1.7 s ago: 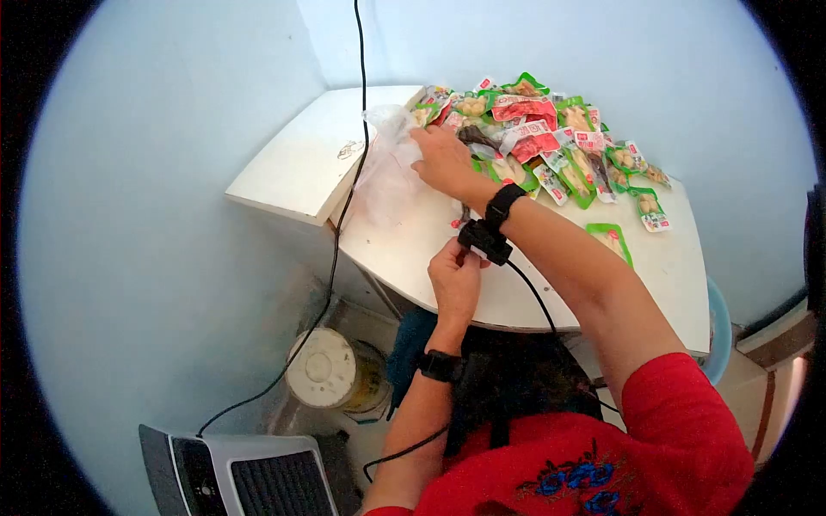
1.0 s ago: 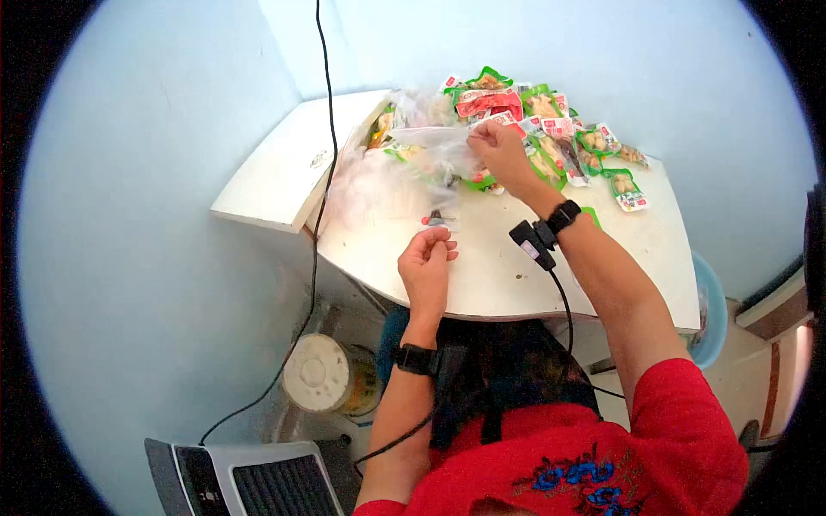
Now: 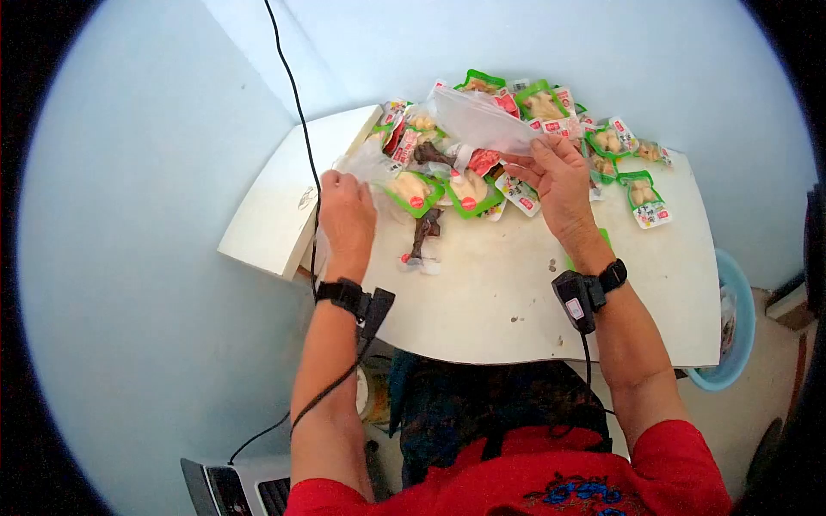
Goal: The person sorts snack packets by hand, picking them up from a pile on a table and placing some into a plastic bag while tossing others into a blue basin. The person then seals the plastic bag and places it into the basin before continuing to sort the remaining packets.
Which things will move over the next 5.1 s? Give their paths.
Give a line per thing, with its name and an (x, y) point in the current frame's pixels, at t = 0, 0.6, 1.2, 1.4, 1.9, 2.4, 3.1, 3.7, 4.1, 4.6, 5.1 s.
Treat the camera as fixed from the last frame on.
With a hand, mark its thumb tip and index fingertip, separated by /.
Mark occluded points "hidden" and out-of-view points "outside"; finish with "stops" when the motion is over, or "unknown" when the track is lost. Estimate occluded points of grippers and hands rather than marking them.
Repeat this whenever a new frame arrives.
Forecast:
clear zip bag with red seal line: (465, 129) (478, 129) (458, 130) (426, 149) (388, 278) (474, 317) (489, 299) (490, 314) (460, 318) stops
bunch of thin plastic bags: (348, 181) (339, 184) (351, 183) (346, 231) stops
left hand: (364, 184)/(356, 187) (361, 191)/(357, 187) (351, 193)/(341, 167) (393, 221)/(383, 192) (339, 314)/(340, 297) (378, 348)/(406, 339) (429, 344)/(436, 333) (429, 366)/(436, 365) (382, 354)/(388, 353) (482, 374)/(467, 357) (525, 354)/(513, 348)
right hand: (537, 142)/(528, 139) (540, 144)/(534, 143) (545, 143)/(528, 144) (531, 151)/(509, 154) (501, 248)/(478, 244) (561, 289)/(549, 294) (580, 300)/(567, 299) (577, 292)/(566, 290) (536, 319)/(538, 326) (523, 323)/(532, 335) (519, 330)/(534, 336)

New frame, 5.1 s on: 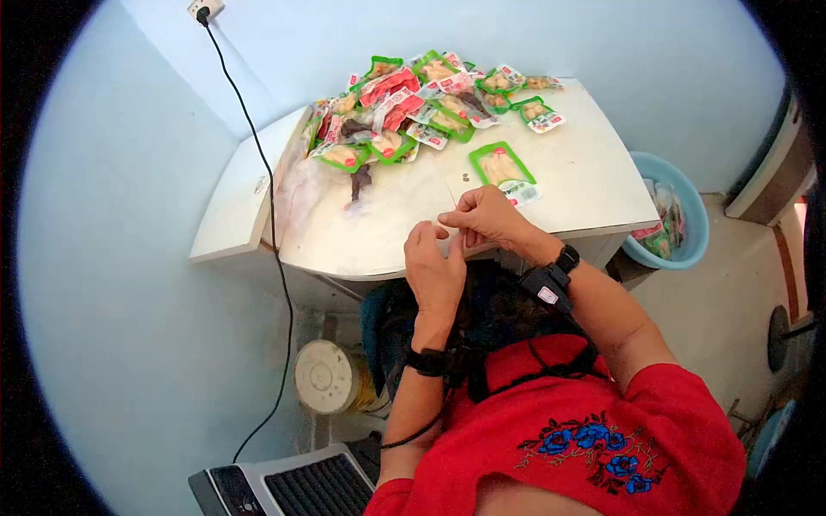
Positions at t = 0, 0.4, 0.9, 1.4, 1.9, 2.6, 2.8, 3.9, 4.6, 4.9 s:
clear zip bag with red seal line: (394, 219) (386, 211) (375, 216) (381, 219) (377, 222) (373, 221) (373, 231) (373, 228) (363, 231) (365, 233)
green chicken feet snack packet: (503, 172) (503, 172) (503, 172) (503, 172) (503, 172) (490, 182) (475, 209) (369, 242) (360, 242) (360, 242)
left hand: (456, 240)/(443, 236) (401, 230)/(397, 229) (412, 243)/(408, 241) (418, 253)/(418, 235) (408, 257)/(405, 226) (418, 249)/(397, 208) (424, 247)/(401, 207) (433, 256)/(398, 220) (408, 267)/(391, 233) (397, 275)/(381, 240)
right hand: (442, 217)/(459, 224) (441, 224)/(461, 227) (438, 236)/(420, 211) (426, 238)/(400, 225) (502, 181)/(529, 167) (511, 174)/(513, 162) (491, 197)/(492, 188) (390, 238)/(393, 246) (404, 197)/(404, 209) (398, 169)/(407, 185)

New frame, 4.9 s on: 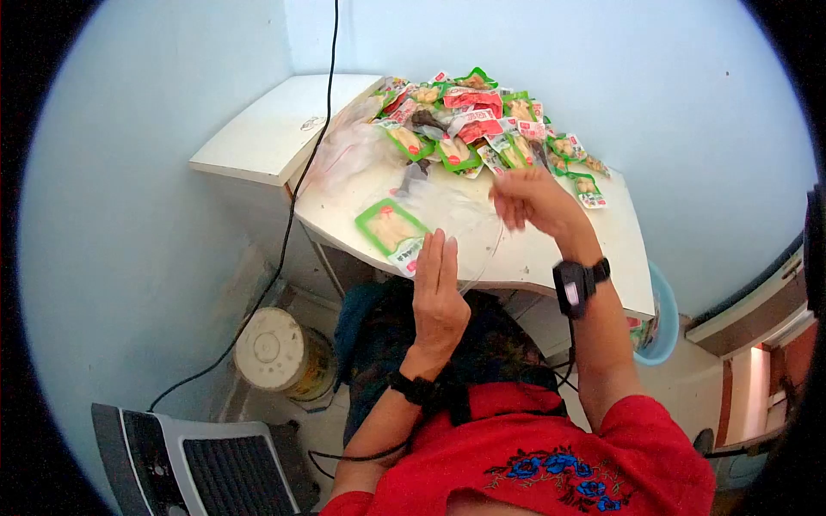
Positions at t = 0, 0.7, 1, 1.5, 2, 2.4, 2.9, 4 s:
clear zip bag with red seal line: (432, 226) (431, 222) (441, 224) (446, 223) (443, 226) (442, 226) (445, 224) (455, 219)
clear packet of dark meat: (414, 174) (417, 176) (483, 194) (561, 222) (558, 237) (558, 239) (555, 246) (450, 198)
left hand: (443, 280)/(449, 240) (425, 289)/(431, 239) (435, 281)/(442, 229) (476, 263)/(489, 219) (479, 263)/(489, 224) (482, 262)/(487, 223) (483, 262)/(495, 220) (496, 263)/(500, 224)
right hand: (496, 182)/(493, 201) (425, 172)/(433, 181) (492, 182)/(500, 191) (566, 243)/(579, 228) (586, 238)/(581, 236) (562, 269)/(587, 256) (585, 270)/(585, 264) (479, 217)/(468, 215)

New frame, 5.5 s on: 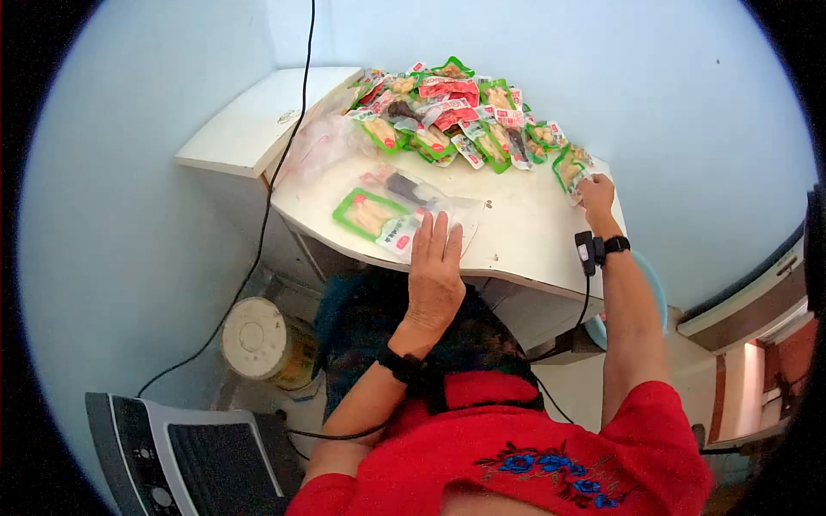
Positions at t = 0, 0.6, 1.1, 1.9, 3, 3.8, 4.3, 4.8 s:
clear zip bag with red seal line: (407, 210) (401, 212) (398, 212) (413, 208) (414, 206) (419, 202) stops
green quail egg snack packet: (574, 170) (511, 235) (421, 224) (380, 216) stops
green quail egg snack packet: (546, 134) (546, 134) (546, 134) (546, 134) (546, 134) (546, 134) (542, 133) (552, 152)
left hand: (447, 258)/(454, 227) (443, 259)/(447, 212) (454, 258)/(454, 217) (450, 257)/(451, 213) (446, 262)/(454, 218) (443, 256)/(458, 214) stops
right hand: (579, 182)/(581, 180) (541, 236)/(533, 226) (465, 232)/(451, 228) (436, 213)/(415, 216) (456, 227)/(445, 235) (577, 150)/(586, 147) (554, 135)/(563, 136) (566, 163)/(569, 159)

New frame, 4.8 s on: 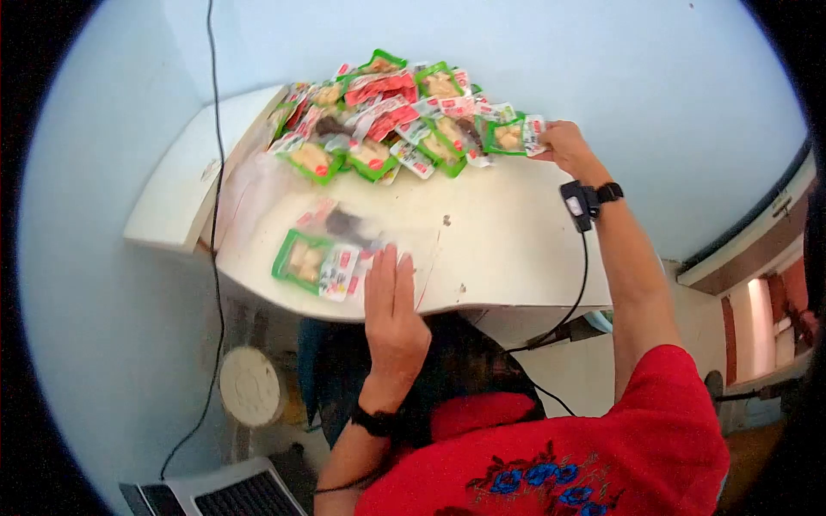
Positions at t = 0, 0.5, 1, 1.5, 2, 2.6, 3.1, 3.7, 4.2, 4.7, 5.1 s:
clear zip bag with red seal line: (348, 252) (335, 273) (331, 274) (336, 268) (344, 273) (352, 259) (354, 265) (353, 248) (453, 317) (447, 275) (460, 289)
green chicken feet snack packet: hidden hidden hidden hidden hidden hidden hidden hidden (439, 376) (425, 329) (427, 351)
clear packet of dark meat: (345, 224) (345, 224) (345, 224) hidden hidden hidden hidden (369, 242) (488, 306) (479, 276) (481, 286)
green quail egg snack packet: (514, 135) (531, 235) (434, 291) (337, 253) (345, 221) (345, 235) (346, 236) hidden hidden hidden hidden
left hand: (398, 304)/(403, 256) (402, 311)/(400, 268) (406, 310)/(399, 268) (406, 314)/(399, 274) (426, 327)/(404, 281) (390, 321)/(388, 279) (390, 321)/(388, 285) (269, 237)/(286, 201) (295, 250)/(335, 226) (338, 212)/(331, 188) (476, 230)/(462, 212)
right hand: (532, 145)/(535, 139) (558, 231)/(547, 214) (446, 284)/(429, 262) (383, 258)/(360, 256) (362, 217)/(348, 223) (367, 276)/(355, 254) (471, 247)/(460, 216) (427, 188)/(428, 178) (564, 201)/(555, 213) (539, 176)/(537, 190) (541, 190)/(537, 204)

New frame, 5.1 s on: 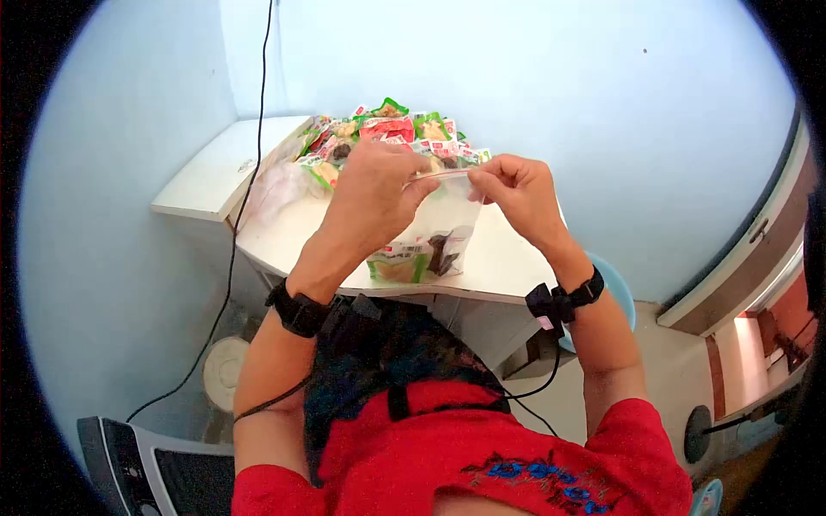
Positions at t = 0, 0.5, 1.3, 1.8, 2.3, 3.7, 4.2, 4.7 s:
clear zip bag with red seal line: (423, 230) (426, 230) (416, 226) (440, 232) (440, 242) (423, 249) (451, 249) (527, 267)
green chicken feet snack packet: (399, 263) (398, 264) (400, 259) (409, 262) (406, 272) (401, 248) (422, 253) (504, 261)
clear packet of dark meat: (443, 253) (442, 251) (444, 252) (447, 256) (446, 267) (448, 247) (461, 256) (537, 265)
green quail egg snack packet: hidden hidden hidden hidden hidden hidden (456, 235) (530, 242)
left hand: (432, 186)/(425, 177) (425, 182)/(418, 180) (366, 175)/(355, 170) (433, 190)/(426, 186) (428, 199)/(418, 197) (402, 260)/(401, 248) (411, 259)/(410, 245) (495, 254)/(495, 250)
right hand: (474, 173)/(475, 185) (465, 181)/(464, 184) (467, 179)/(465, 185) (480, 184)/(476, 186) (457, 275)/(450, 259) (451, 265)/(449, 238) (484, 273)/(476, 248) (543, 312)/(548, 265)

